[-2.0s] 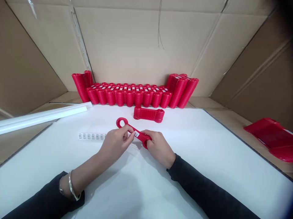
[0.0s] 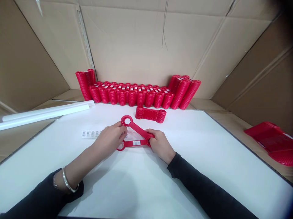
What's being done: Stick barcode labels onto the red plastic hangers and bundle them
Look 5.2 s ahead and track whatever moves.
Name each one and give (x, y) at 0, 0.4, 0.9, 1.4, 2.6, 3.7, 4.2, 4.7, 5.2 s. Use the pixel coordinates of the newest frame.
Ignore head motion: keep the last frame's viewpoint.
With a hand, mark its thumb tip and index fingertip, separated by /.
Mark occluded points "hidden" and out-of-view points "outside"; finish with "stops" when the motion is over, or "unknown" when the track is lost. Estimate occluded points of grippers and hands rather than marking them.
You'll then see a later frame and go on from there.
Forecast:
left hand: (125, 132)/(124, 137) (136, 129)/(134, 134) (136, 130)/(134, 134) (135, 130)/(134, 136) (121, 131)/(122, 135) (133, 129)/(132, 132) (135, 129)/(134, 133) (135, 129)/(135, 132) (136, 128)/(131, 122)
right hand: (151, 140)/(140, 136) (150, 139)/(138, 132) (149, 140)/(137, 133) (148, 141)/(135, 135) (151, 139)/(140, 131) (148, 141)/(136, 133) (147, 141)/(134, 133) (148, 141)/(134, 134) (147, 143)/(133, 136)

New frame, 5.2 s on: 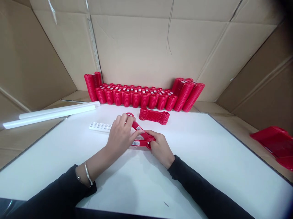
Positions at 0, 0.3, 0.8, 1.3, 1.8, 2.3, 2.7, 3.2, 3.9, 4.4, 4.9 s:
bunch of red plastic hangers: (140, 135) (139, 135) (143, 146) (154, 145) (155, 141) (153, 145) (153, 146) (152, 142) (150, 141) (150, 141) (149, 144)
red plastic hanger: hidden hidden hidden hidden hidden hidden hidden hidden (164, 171) (159, 164) (183, 127)
white barcode label: (140, 129) (140, 129) (142, 137) (154, 142) (155, 141) (153, 145) hidden hidden hidden hidden hidden
left hand: (141, 128)/(135, 123) (138, 124)/(133, 114) (133, 126)/(130, 123) (137, 135)/(138, 136) (138, 137)/(136, 139) (136, 142)/(140, 138) (151, 164)/(143, 159) (142, 150)/(143, 155) (155, 164)/(152, 165) (157, 162)/(155, 165) (133, 142)/(137, 142)
right hand: (151, 143)/(138, 136) (151, 142)/(138, 136) (157, 150)/(143, 146) (170, 148)/(155, 145) (172, 145)/(157, 140) (170, 149)/(154, 142) (170, 145)/(156, 137) (168, 153)/(160, 139) (157, 166)/(157, 167) (160, 167)/(156, 163) (185, 130)/(182, 128)

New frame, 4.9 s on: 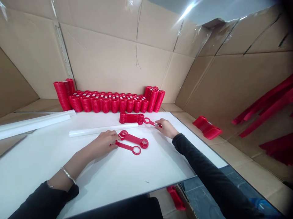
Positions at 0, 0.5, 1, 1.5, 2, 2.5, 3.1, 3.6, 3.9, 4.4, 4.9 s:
bunch of red plastic hangers: (131, 142) (132, 143) (134, 139) (135, 139) (135, 140) (134, 140) (134, 140) (133, 141) (133, 142) (128, 137) (128, 133)
red plastic hanger: (155, 124) (151, 127) (157, 130) stops
left hand: (117, 143)/(121, 143) (116, 148)/(118, 149) (126, 140)/(128, 140) (128, 143)/(128, 143) (129, 143)/(131, 139) (126, 141)/(127, 142) (129, 142)/(128, 142) (126, 144)/(126, 143) (121, 146)/(122, 148) (122, 139)/(121, 139) (124, 127)/(122, 129)
right hand: (156, 126)/(155, 125) (153, 129)/(150, 128) (149, 131)/(144, 128) (142, 145)/(137, 136) (144, 144)/(137, 139) (143, 144)/(141, 139) (146, 143)/(140, 141) (145, 144)/(139, 137) (145, 146)/(138, 141) (138, 141)/(134, 136) (137, 136)/(135, 136)

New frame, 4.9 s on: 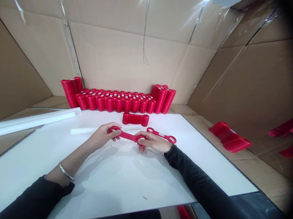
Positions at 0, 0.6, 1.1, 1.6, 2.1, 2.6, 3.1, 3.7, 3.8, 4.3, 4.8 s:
bunch of red plastic hangers: (128, 136) (137, 127) (137, 127) (134, 127) (131, 132) (131, 131) (127, 132) (126, 132) (126, 132) (126, 132) (127, 135)
strip of barcode labels: (98, 130) (108, 129) (108, 132) (117, 137) (122, 138) stops
white barcode label: hidden hidden hidden hidden hidden (120, 136) (126, 135) stops
left hand: (123, 130)/(121, 131) (108, 125)/(109, 124) (103, 127)/(105, 121) (109, 135)/(113, 136) (114, 137)/(118, 136) (121, 135)/(120, 139) (126, 132)/(125, 137) (126, 132)/(125, 136) (126, 132)/(125, 136) (126, 132)/(125, 136) (129, 136)/(124, 136)
right hand: (137, 141)/(135, 140) (140, 130)/(139, 134) (139, 129)/(138, 133) (136, 131)/(136, 135) (133, 136)/(134, 139) (134, 136)/(135, 140) (130, 138)/(130, 142) (130, 138)/(130, 143) (130, 139)/(130, 143) (129, 139)/(128, 142) (129, 139)/(126, 142)

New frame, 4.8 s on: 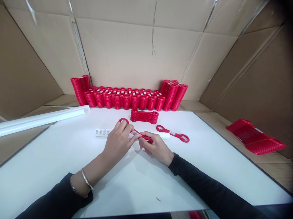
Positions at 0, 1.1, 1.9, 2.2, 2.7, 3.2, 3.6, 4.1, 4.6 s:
bunch of red plastic hangers: (137, 133) (136, 135) (141, 146) (147, 144) (152, 152) stops
red plastic hanger: hidden hidden hidden hidden (177, 125) (174, 132) stops
white barcode label: (135, 133) (136, 135) (143, 145) (151, 142) (177, 125) (173, 131) stops
left hand: (139, 134)/(133, 133) (133, 128)/(127, 122) (135, 134)/(133, 144) (142, 143)/(139, 141) (141, 151)/(141, 151) (141, 151)/(143, 152) (140, 151)/(141, 153) (140, 151)/(141, 154) (139, 147)/(143, 150)
right hand: (139, 137)/(136, 140) (139, 138)/(140, 144) (150, 151)/(148, 149) (156, 145)/(154, 143) (179, 127)/(179, 127) (176, 133)/(176, 134) (177, 133)/(177, 135) (177, 138)/(176, 135) (178, 134)/(177, 131)

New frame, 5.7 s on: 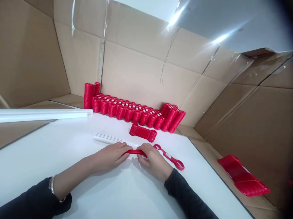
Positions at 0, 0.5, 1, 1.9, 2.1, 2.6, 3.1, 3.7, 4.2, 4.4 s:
bunch of red plastic hangers: (135, 152) (135, 156) (134, 159) (135, 159) (135, 159) (136, 160) (133, 159) stops
tall stack of red hangers: (89, 90) (89, 90) (89, 90) (89, 90) (89, 90) (89, 90) (89, 90) (91, 88) (104, 84) (138, 114)
left hand: (129, 155)/(134, 154) (129, 159)/(130, 157) (127, 158)/(126, 159) (128, 156)/(133, 155) (127, 158)/(131, 159) (128, 162)/(133, 161) (124, 140)/(131, 130) (98, 93)/(91, 85) (106, 91)/(95, 77) (132, 117)/(126, 99)
right hand: (139, 156)/(136, 155) (141, 161)/(137, 157) (142, 165)/(139, 159) (153, 114)/(151, 109) (149, 118)/(146, 113) (149, 117)/(147, 112) (150, 118)/(148, 113) (158, 113)/(155, 109) (157, 109)/(155, 104) (157, 110)/(156, 104)

